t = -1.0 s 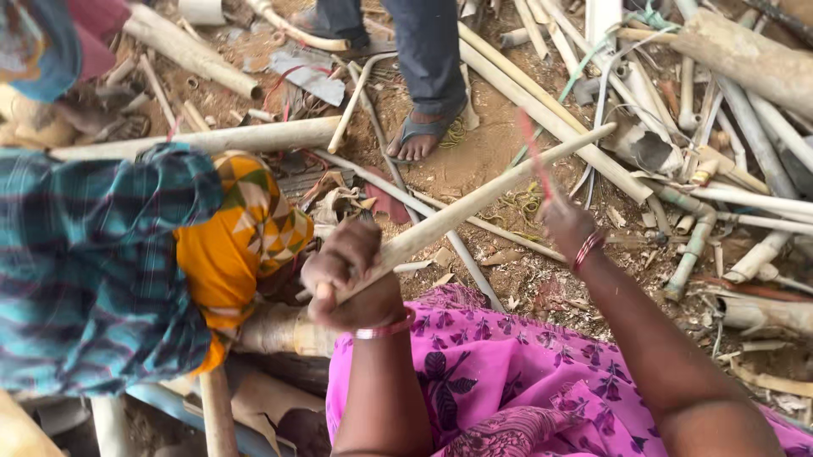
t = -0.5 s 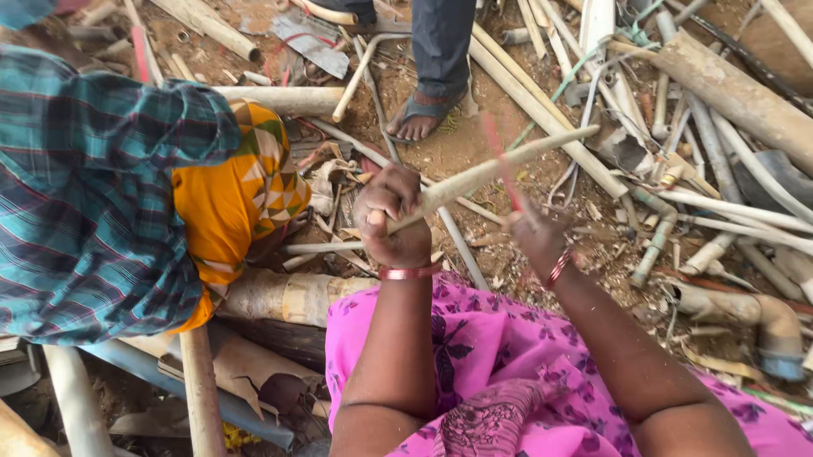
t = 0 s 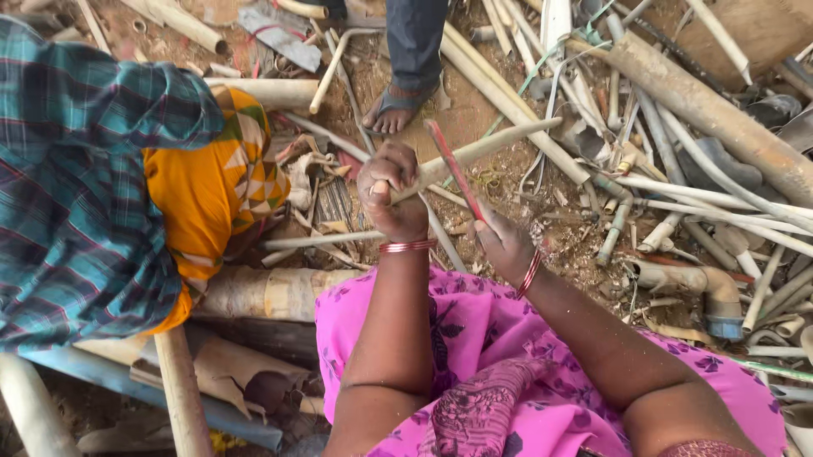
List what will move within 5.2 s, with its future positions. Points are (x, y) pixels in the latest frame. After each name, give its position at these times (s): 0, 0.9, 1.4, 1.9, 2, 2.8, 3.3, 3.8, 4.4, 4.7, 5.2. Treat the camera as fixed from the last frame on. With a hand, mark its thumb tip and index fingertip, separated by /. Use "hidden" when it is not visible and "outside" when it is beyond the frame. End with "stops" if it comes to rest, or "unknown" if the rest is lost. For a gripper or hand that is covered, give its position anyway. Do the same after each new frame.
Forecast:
cream plastic pipe: (473, 152) (473, 161) (486, 162) (486, 164) (487, 164) (491, 160) (506, 148) (496, 148) (512, 152) (518, 154) (525, 158)
red scraper blade: (457, 175) (482, 177) (502, 172) (482, 187) (468, 193) (552, 179) (584, 176) (529, 173) (491, 165) (463, 167) (497, 161)
left hand: (383, 191)/(400, 191) (383, 190)/(401, 190) (391, 189)/(409, 190) (389, 186)/(409, 188) (388, 188)/(408, 189) (395, 191)/(411, 191) (391, 183)/(404, 188) (375, 169)/(387, 162) (400, 181)/(387, 133) (403, 191)/(401, 143) (405, 193)/(404, 144)
right hand: (484, 218)/(477, 189) (491, 218)/(490, 189) (502, 212)/(506, 183) (497, 231)/(495, 197) (490, 238)/(486, 205) (563, 216)/(560, 189) (587, 200)/(573, 197) (542, 215)/(530, 218) (504, 210)/(508, 178) (484, 219)/(486, 182) (503, 206)/(503, 180)

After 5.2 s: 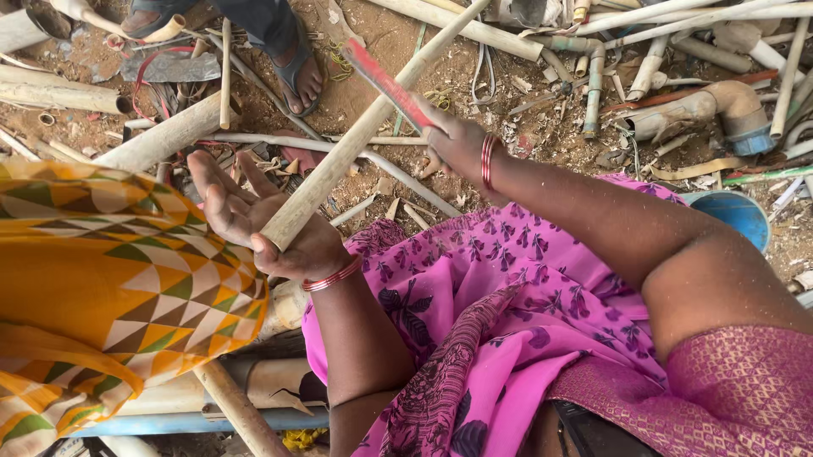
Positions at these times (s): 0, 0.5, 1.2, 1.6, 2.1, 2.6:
cream plastic pipe: (376, 114) (374, 115) (358, 133) (346, 138) (332, 149) (329, 145)
red scraper blade: (394, 93) (393, 111) (407, 119) (406, 125) (438, 82) (479, 56)
left hand: (255, 242)/(221, 191) (248, 243)/(216, 190) (265, 236)/(234, 185) (263, 231)/(239, 178) (255, 231)/(234, 176) (251, 217)/(251, 174)
right hand: (425, 141)/(414, 109) (430, 154)/(418, 120) (445, 154)/(433, 113) (446, 162)/(428, 121) (462, 123)/(455, 81) (498, 100)/(483, 56)

